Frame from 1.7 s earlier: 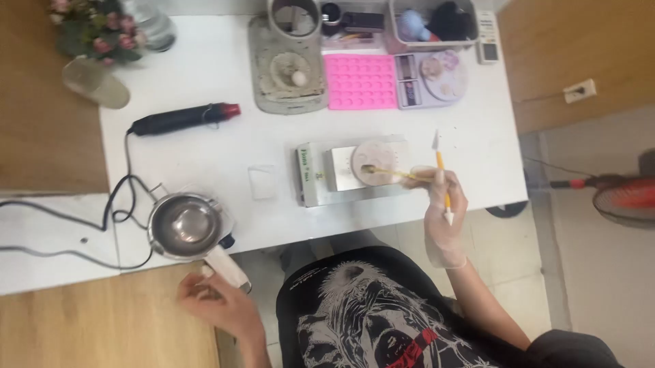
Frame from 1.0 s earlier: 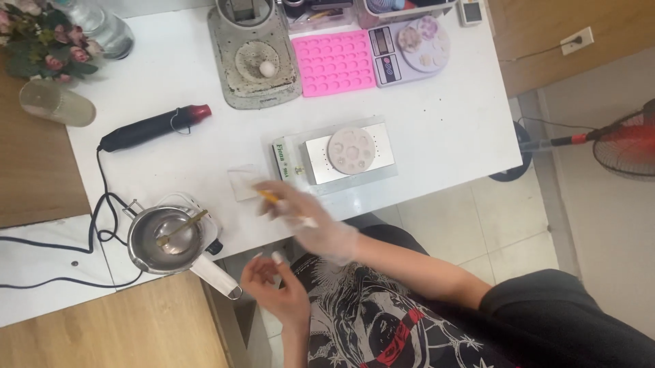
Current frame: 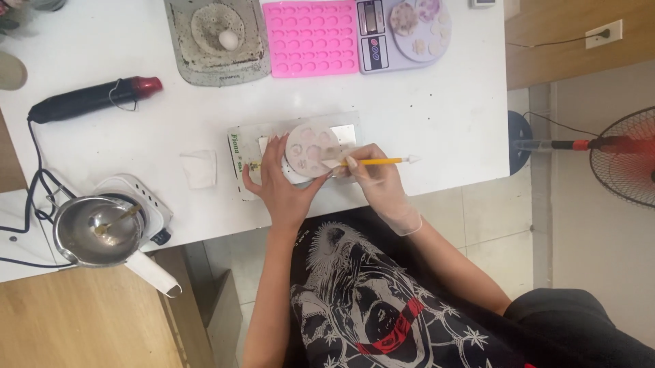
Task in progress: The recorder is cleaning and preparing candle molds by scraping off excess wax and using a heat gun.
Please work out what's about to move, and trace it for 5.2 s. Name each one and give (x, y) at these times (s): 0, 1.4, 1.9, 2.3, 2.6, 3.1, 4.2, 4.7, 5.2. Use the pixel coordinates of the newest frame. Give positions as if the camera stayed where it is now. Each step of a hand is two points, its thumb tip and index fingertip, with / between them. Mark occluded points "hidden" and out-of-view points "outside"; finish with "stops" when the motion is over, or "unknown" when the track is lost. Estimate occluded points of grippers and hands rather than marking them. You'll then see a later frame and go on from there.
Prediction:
yellow scraping tool with white tips: (372, 162) (335, 161) (331, 161) (335, 156) (334, 155) (338, 153) (334, 153) (337, 155) (331, 190)
right hand: (352, 158)/(347, 157) (312, 164)/(321, 165) (310, 164)/(317, 161) (310, 160)/(317, 161) (311, 159)/(317, 161) (313, 157)/(320, 160) (310, 158)/(318, 161) (313, 160)/(321, 161) (303, 179)/(309, 177)

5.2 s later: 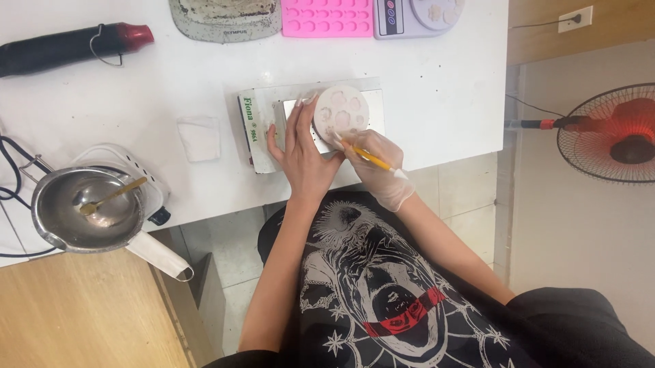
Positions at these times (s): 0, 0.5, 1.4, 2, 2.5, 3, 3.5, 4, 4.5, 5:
round pale silicone flower mold: (341, 114) (341, 125) (333, 131) (333, 133) (335, 133) (338, 132) (335, 130) (335, 132) (335, 131) (331, 135)
yellow scraping tool with white tips: (370, 157) (387, 126) (366, 142) (359, 147) (363, 152) (368, 155) (362, 147) (367, 141) (360, 134) (359, 117)
left hand: (348, 146)/(310, 102) (345, 162)/(315, 98) (349, 167)/(307, 98) (357, 163)/(302, 110) (358, 163)/(306, 113) (360, 159)/(308, 112) (357, 160)/(310, 111) (353, 163)/(314, 106) (351, 163)/(315, 105) (339, 175)/(314, 101)
right hand: (339, 145)/(348, 143) (358, 126)/(362, 126) (349, 141)/(343, 128) (344, 147)/(336, 133) (350, 155)/(336, 134) (353, 156)/(330, 134) (354, 154)/(334, 129) (363, 149)/(334, 124) (356, 144)/(332, 120) (353, 133)/(330, 119)

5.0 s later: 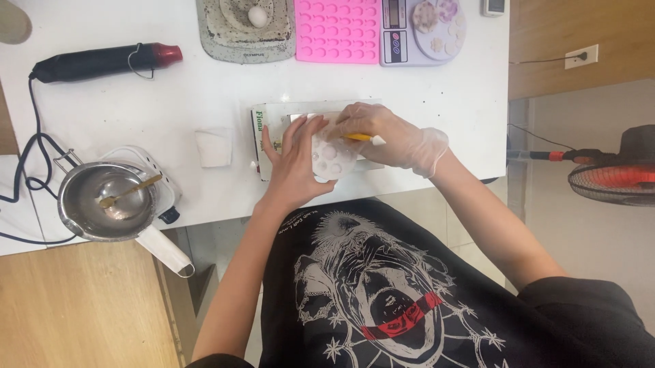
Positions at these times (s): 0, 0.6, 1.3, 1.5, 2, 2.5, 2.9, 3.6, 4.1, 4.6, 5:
round pale silicone flower mold: (332, 152) (329, 153) (329, 151) (328, 150) (328, 151) (328, 153) (330, 154) (329, 153) (347, 129) stops
yellow scraping tool with white tips: (356, 136) (366, 140) (369, 135) (369, 137) (367, 134) (363, 122) (362, 101) (363, 95) (224, 157) (211, 174) (216, 173)
steel melting pot with white handle: (106, 201) (106, 201) (106, 201) (106, 201) (106, 201) (106, 201) (106, 201) (106, 201) (106, 201) (131, 182) (135, 178)
left hand: (337, 190)/(318, 121) (352, 175)/(306, 134) (352, 176)/(308, 131) (352, 176)/(308, 131) (351, 175)/(308, 131) (353, 175)/(308, 131) (354, 177)/(310, 132) (349, 179)/(301, 133) (161, 259)/(134, 268) (178, 227)/(207, 222) (180, 222)/(209, 216)
right hand: (350, 151)/(329, 136) (348, 147)/(350, 139) (347, 135)/(359, 138) (347, 137)/(357, 137) (348, 131)/(358, 136) (345, 118)/(356, 120) (342, 110)/(351, 116) (342, 100)/(349, 113) (209, 158)/(210, 164) (190, 178)/(199, 180) (194, 175)/(200, 175)

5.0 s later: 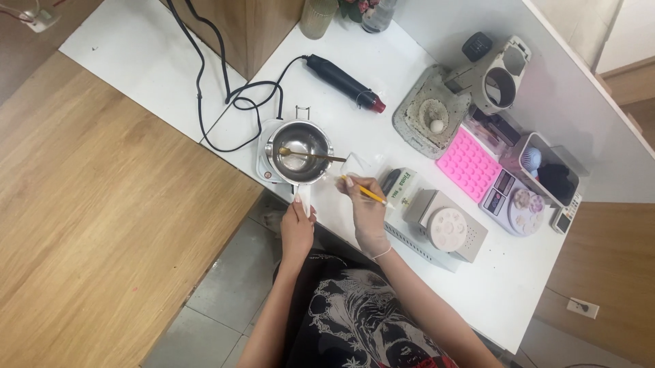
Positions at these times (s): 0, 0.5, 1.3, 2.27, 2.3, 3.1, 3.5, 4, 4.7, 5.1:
round pale silicone flower mold: (447, 229) (447, 229) (447, 229) (449, 234) (448, 235) (450, 236) (405, 217) (319, 201) (319, 184) (324, 176)
yellow scraping tool with white tips: (364, 190) (348, 206) (437, 206) (490, 230) (489, 230) (510, 246) (451, 215) (357, 177) (353, 166) (349, 167)
left hand: (298, 199)/(312, 211) (296, 197)/(311, 212) (296, 198)/(306, 214) (459, 267)/(442, 208) (459, 267)/(442, 208) (446, 257)/(444, 210) (415, 241)/(386, 191) (331, 219)/(284, 167) (326, 210)/(285, 154) (299, 202)/(307, 150)
right hand: (352, 180)/(351, 184) (335, 198)/(338, 196) (436, 195)/(425, 199) (476, 223)/(471, 221) (475, 223)/(469, 221) (492, 233)/(489, 237) (440, 208)/(435, 208) (339, 179)/(332, 176) (339, 166)/(332, 162) (333, 170)/(329, 162)

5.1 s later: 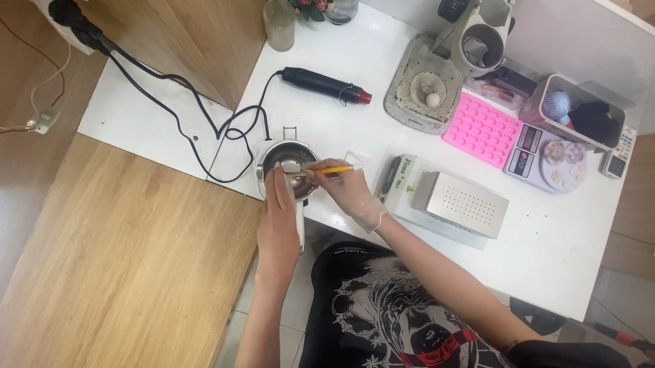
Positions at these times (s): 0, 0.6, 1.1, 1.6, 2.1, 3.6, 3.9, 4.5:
round pale silicone flower mold: (288, 191) (416, 215) (540, 250) (482, 205) (460, 203) (465, 211) stops
yellow scraping tool with white tips: (327, 170) (523, 223) outside (614, 251) (529, 223) (534, 216) (426, 191) (373, 189)
steel melting pot with white handle: (289, 169) (289, 169) (289, 169) (289, 169) (289, 169) (289, 169) (317, 173) (301, 174)
left hand: (286, 216)/(275, 169) (426, 246)/(395, 180) (552, 290)/(527, 208) (500, 229)/(478, 177) (476, 231)/(450, 177) (361, 209)/(340, 198) (325, 215)/(326, 218) (309, 216)/(321, 228)
right hand: (312, 177)/(308, 170) (489, 213)/(490, 209) (621, 265)/(623, 266) (582, 233)/(579, 236) (517, 216)/(504, 222) (516, 221)/(509, 218) (401, 186)/(401, 195) (357, 182)/(357, 192)

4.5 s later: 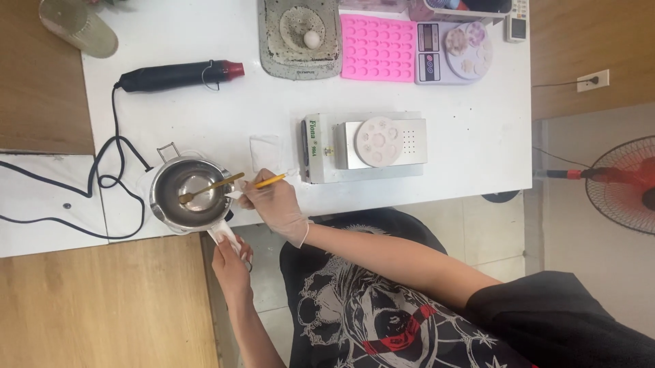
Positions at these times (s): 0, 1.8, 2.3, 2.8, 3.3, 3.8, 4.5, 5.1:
yellow scraping tool with white tips: (264, 183) (422, 155) (422, 155) (422, 155) (422, 155) (422, 155) (422, 155) hidden
black heat gun with red nozzle: (181, 76) (181, 76) (164, 89) (26, 46) (228, 19) (538, 99) (465, 108) (437, 131)
steel melting pot with white handle: (191, 194) (164, 219) stops
right hand: (245, 182)/(252, 192) (418, 111)/(427, 108) (167, 98)/(134, 64) (55, 70)/outside outside outside/(547, 46) (521, 66)/(479, 71) (462, 130)/(450, 104)

